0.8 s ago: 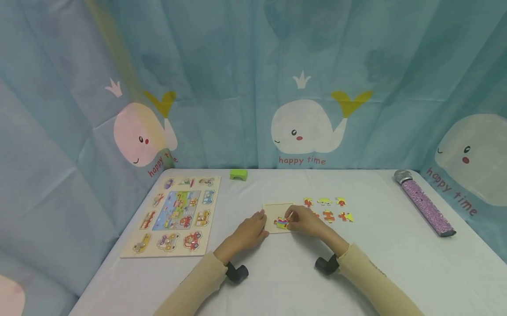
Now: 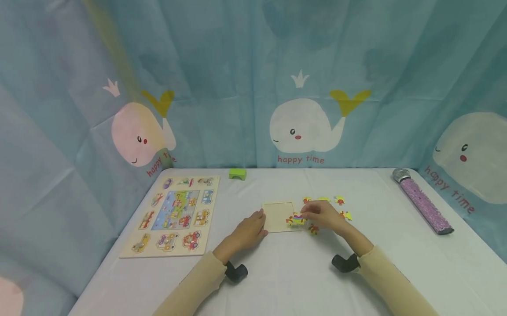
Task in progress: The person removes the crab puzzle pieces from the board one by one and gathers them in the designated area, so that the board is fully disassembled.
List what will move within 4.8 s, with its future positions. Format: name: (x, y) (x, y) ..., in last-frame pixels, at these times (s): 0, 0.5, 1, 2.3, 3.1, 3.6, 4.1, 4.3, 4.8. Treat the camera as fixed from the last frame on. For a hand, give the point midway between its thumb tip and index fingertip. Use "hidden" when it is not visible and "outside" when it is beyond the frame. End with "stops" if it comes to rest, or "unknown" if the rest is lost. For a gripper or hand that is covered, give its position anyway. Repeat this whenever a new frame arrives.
crab puzzle piece with purple and blue markings: (297, 219) (331, 229) (331, 232) hidden hidden hidden hidden (332, 232) (332, 232)
yellow and red crab puzzle corner piece: (290, 223) (290, 223) (290, 223) (291, 221) (291, 221) (291, 221) (292, 221) (299, 217) (340, 220)
right hand: (297, 217) (330, 227) (331, 231) (288, 223) (288, 223) (289, 220) (291, 220) (298, 217) (340, 220)

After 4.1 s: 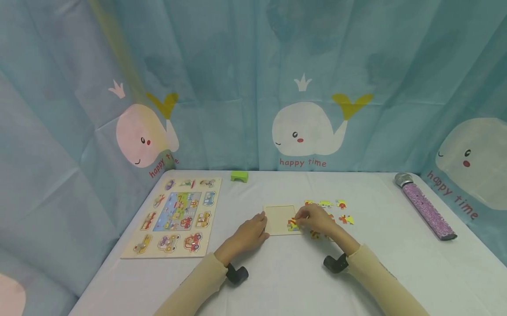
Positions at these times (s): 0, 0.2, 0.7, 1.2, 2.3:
yellow and red crab puzzle corner piece: (293, 224) (301, 220) (342, 224) (353, 235) (352, 235)
left hand: (263, 228) (263, 228) (263, 228) (262, 228) (266, 212)
right hand: (292, 223) (300, 220) (341, 223) (353, 234) (348, 228)

